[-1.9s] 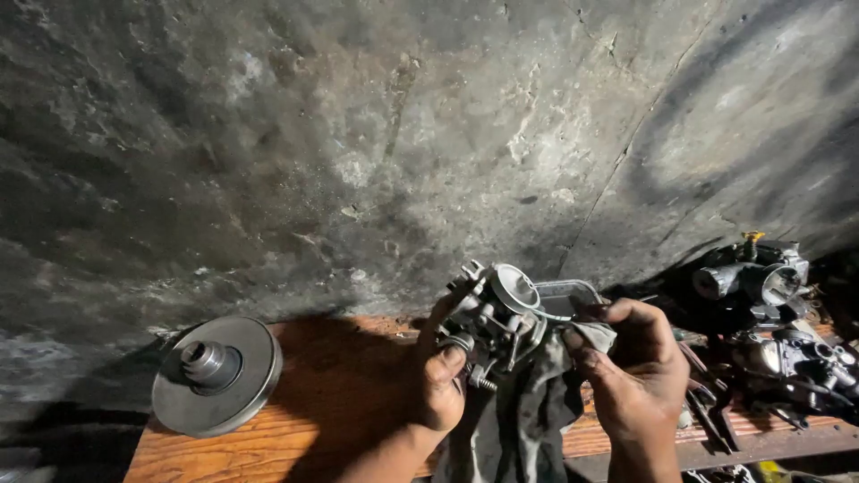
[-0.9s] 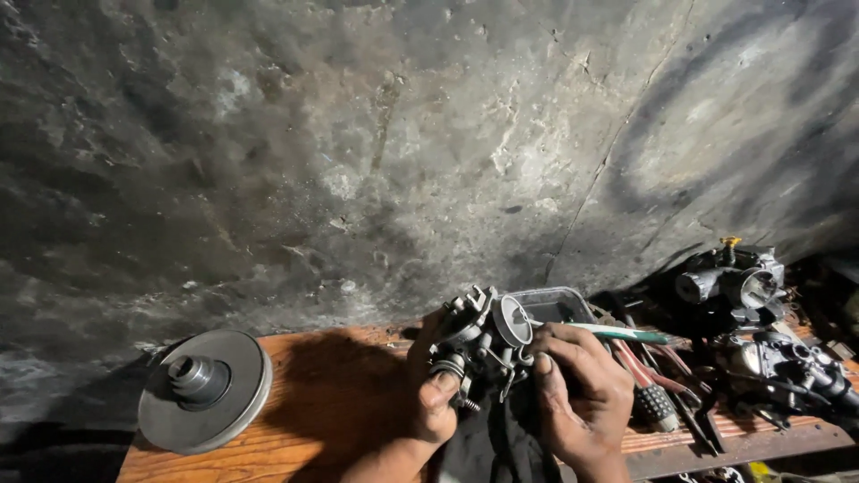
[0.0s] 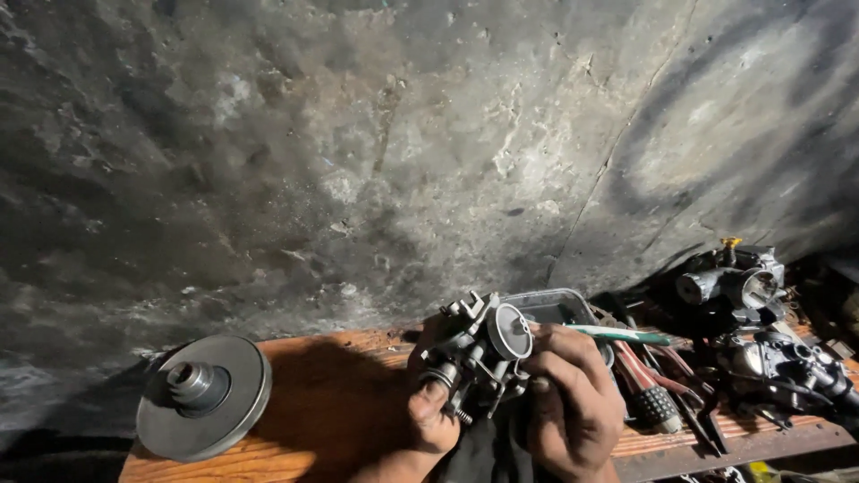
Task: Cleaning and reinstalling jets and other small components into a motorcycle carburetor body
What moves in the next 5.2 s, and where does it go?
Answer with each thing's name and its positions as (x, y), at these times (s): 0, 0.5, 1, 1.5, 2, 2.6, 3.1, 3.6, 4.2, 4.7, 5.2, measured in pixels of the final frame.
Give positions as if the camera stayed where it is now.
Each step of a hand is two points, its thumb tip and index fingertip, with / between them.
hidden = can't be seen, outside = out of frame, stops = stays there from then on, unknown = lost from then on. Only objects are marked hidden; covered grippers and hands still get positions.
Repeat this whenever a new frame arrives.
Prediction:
silver carburetor body: (479, 353) (481, 355) (469, 346) (464, 349) (466, 346) (463, 345) (463, 348) (475, 353) (452, 325) (466, 327) (493, 335)
dirty grey rag: (499, 445) (500, 443) (486, 438) (492, 436) (516, 429) (526, 426) (496, 440) (505, 446) (523, 408) (502, 447) (527, 428)
left hand: (446, 384)/(455, 321) (439, 397)/(446, 366) (403, 372)/(444, 317) (422, 383)/(414, 389) (414, 370)/(417, 367) (409, 365)/(426, 346) (408, 362)/(445, 335) (466, 373)/(454, 344) (428, 339)/(436, 319) (443, 375)/(454, 302) (474, 380)/(471, 300)
right hand: (535, 381)/(525, 367) (533, 362)/(524, 345) (504, 397)/(509, 358) (520, 361)/(512, 351) (546, 365)/(535, 332) (514, 386)/(516, 364) (516, 392)/(503, 361) (540, 399)/(522, 361) (548, 386)/(562, 355) (503, 377)/(496, 344) (546, 353)/(514, 327)

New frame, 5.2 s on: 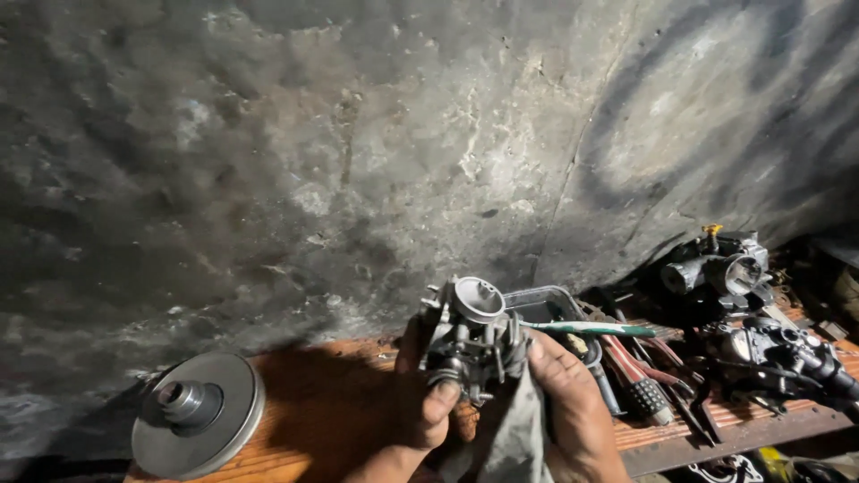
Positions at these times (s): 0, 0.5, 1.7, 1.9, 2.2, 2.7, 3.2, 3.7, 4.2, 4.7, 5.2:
silver carburetor body: (470, 338) (457, 331) (479, 341) (474, 338) (466, 329) (475, 333) (454, 317) (453, 312) (457, 310) (453, 312) (465, 320)
dirty grey rag: (513, 429) (542, 402) (515, 437) (504, 437) (498, 435) (543, 411) (480, 432) (474, 434) (496, 417) (502, 408) (519, 400)
left hand: (451, 384)/(449, 305) (393, 376)/(416, 368) (458, 381)/(469, 312) (450, 376)/(457, 305) (435, 365)/(456, 314) (450, 375)/(467, 309) (417, 361)/(430, 351) (419, 354)/(429, 344) (404, 356)/(427, 342) (414, 342)/(452, 317) (428, 354)/(451, 329)
right hand: (527, 353)/(496, 329) (578, 337)/(568, 309) (522, 367)/(520, 356) (513, 377)/(509, 345) (498, 376)/(500, 351) (584, 344)/(557, 311) (486, 399)/(481, 365) (495, 384)/(487, 337) (515, 397)/(509, 348) (527, 381)/(526, 332) (557, 345)/(562, 308)

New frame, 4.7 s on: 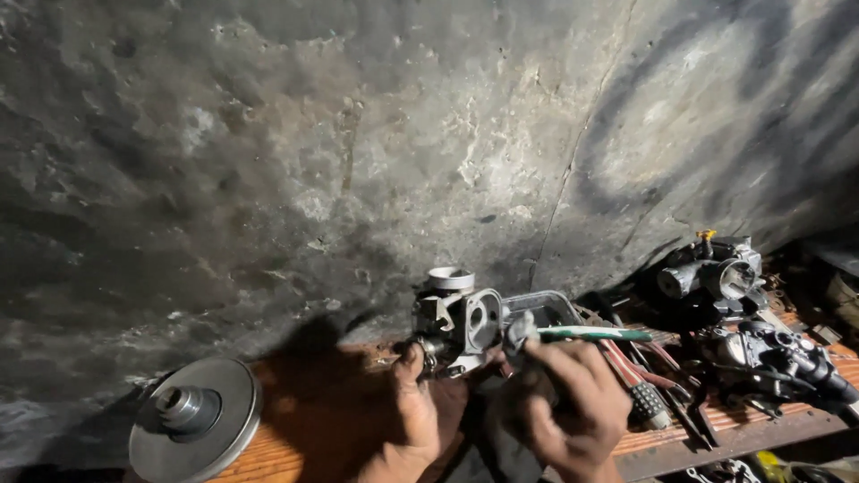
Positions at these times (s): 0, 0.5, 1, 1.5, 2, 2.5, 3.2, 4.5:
silver carburetor body: (455, 322) (467, 330) (490, 336) (513, 353) (524, 385) (519, 412) (514, 405) (496, 356)
dirty grey rag: (505, 419) (521, 411) (518, 425) (535, 436) (549, 456) (558, 459) (568, 423) (541, 421)
left hand: (417, 352)/(455, 328) (431, 364)/(453, 339) (502, 396)/(473, 322) (501, 383)/(487, 333) (526, 428)/(484, 314) (514, 447)/(501, 348) (528, 439)/(499, 333) (511, 382)/(468, 321)
right hand: (530, 391)/(528, 343) (559, 356)/(563, 319) (530, 362)/(548, 309) (563, 355)/(574, 311) (573, 388)/(578, 332) (552, 403)/(549, 353) (582, 376)/(569, 327) (591, 398)/(586, 350)

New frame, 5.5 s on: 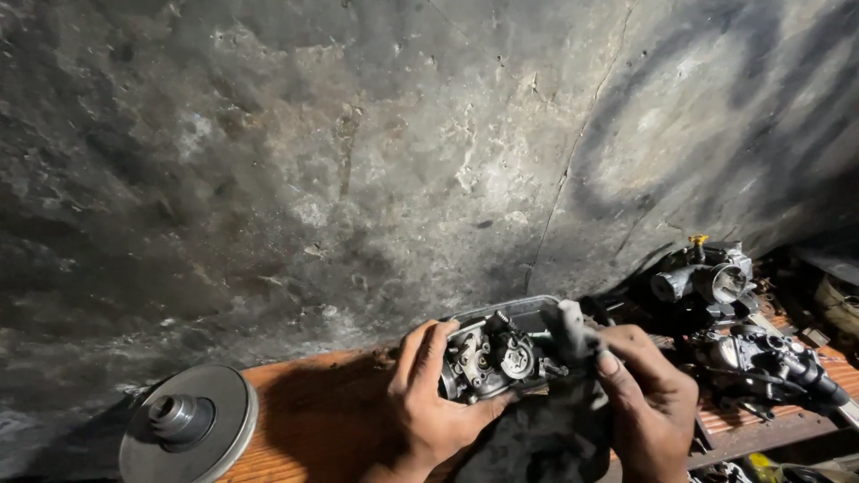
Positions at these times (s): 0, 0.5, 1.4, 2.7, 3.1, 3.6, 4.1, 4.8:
silver carburetor body: (491, 358) (490, 369) (504, 375) (490, 363) (484, 353) (475, 356) (483, 356) (472, 357)
dirty grey rag: (550, 416) (520, 425) (553, 429) (509, 459) (509, 451) (506, 451) (521, 440) (513, 446)
left hand: (516, 387)/(454, 321) (500, 393)/(465, 332) (527, 406)/(475, 334) (514, 412)/(469, 327) (502, 393)/(468, 319) (479, 368)/(475, 346) (497, 389)/(479, 324) (476, 390)/(468, 326)
right hand: (595, 367)/(582, 343) (532, 368)/(537, 355) (564, 352)/(555, 340) (538, 364)/(529, 345) (529, 372)/(526, 335) (519, 380)/(510, 349) (575, 334)/(561, 326) (524, 403)/(514, 373)

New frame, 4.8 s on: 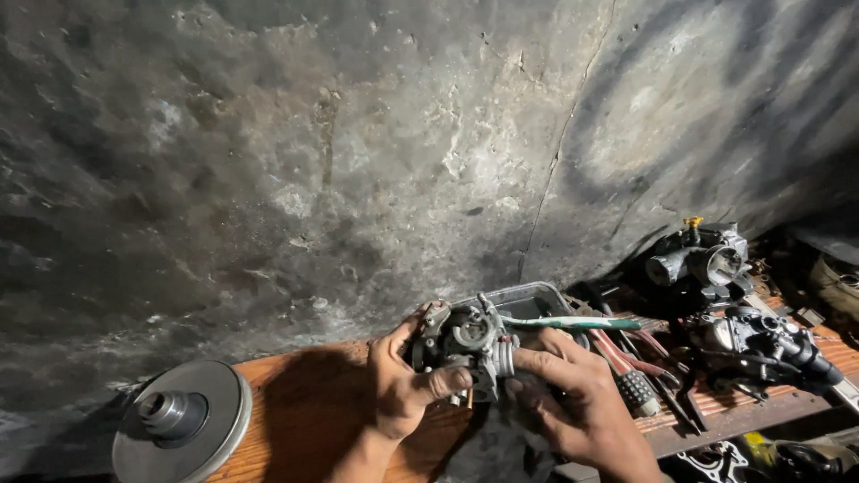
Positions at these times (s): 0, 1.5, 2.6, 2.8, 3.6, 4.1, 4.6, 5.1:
silver carburetor body: (464, 349) (462, 344) (499, 372) (500, 385) (516, 412) (514, 407) (472, 368) (483, 349)
dirty grey rag: (507, 436) (518, 435) (566, 412) (567, 412) (573, 447) (574, 442) (562, 412) (560, 397)
left hand: (468, 382)/(459, 317) (462, 372)/(453, 340) (510, 407)/(471, 335) (513, 416)/(478, 334) (513, 443)/(502, 355) (510, 447)/(502, 351) (492, 409)/(470, 324) (501, 396)/(468, 314)
right hand: (518, 393)/(508, 363) (517, 394)/(505, 359) (596, 346)/(579, 333) (566, 364)/(576, 322) (562, 395)/(548, 384) (559, 391)/(549, 381) (589, 356)/(580, 333) (590, 333)/(585, 310)

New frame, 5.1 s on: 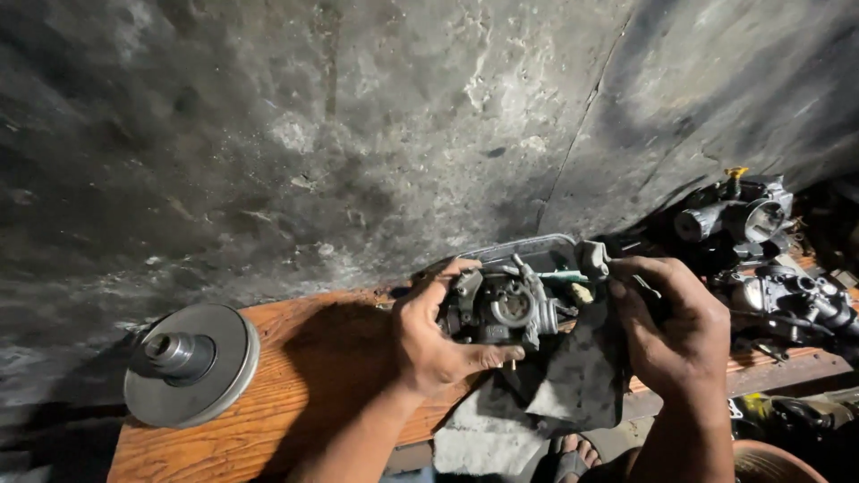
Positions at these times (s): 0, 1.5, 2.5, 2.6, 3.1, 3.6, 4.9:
silver carburetor body: (501, 306) (476, 290) (474, 291) (470, 290) (456, 281) (468, 293) (489, 296)
dirty grey rag: (580, 360) (579, 348) (565, 346) (554, 343) (492, 393) (564, 351) (533, 371)
left hand: (518, 358)/(485, 266) (456, 303)/(455, 296) (444, 294)/(456, 291) (439, 297)/(442, 311) (413, 298)/(422, 292) (435, 310)/(435, 312) (477, 326)/(439, 288)
right hand: (619, 293)/(617, 268) (605, 270)/(610, 248) (607, 280)/(609, 262) (583, 295)/(593, 264) (485, 360)/(480, 330) (597, 331)/(602, 300) (534, 344)/(536, 317)

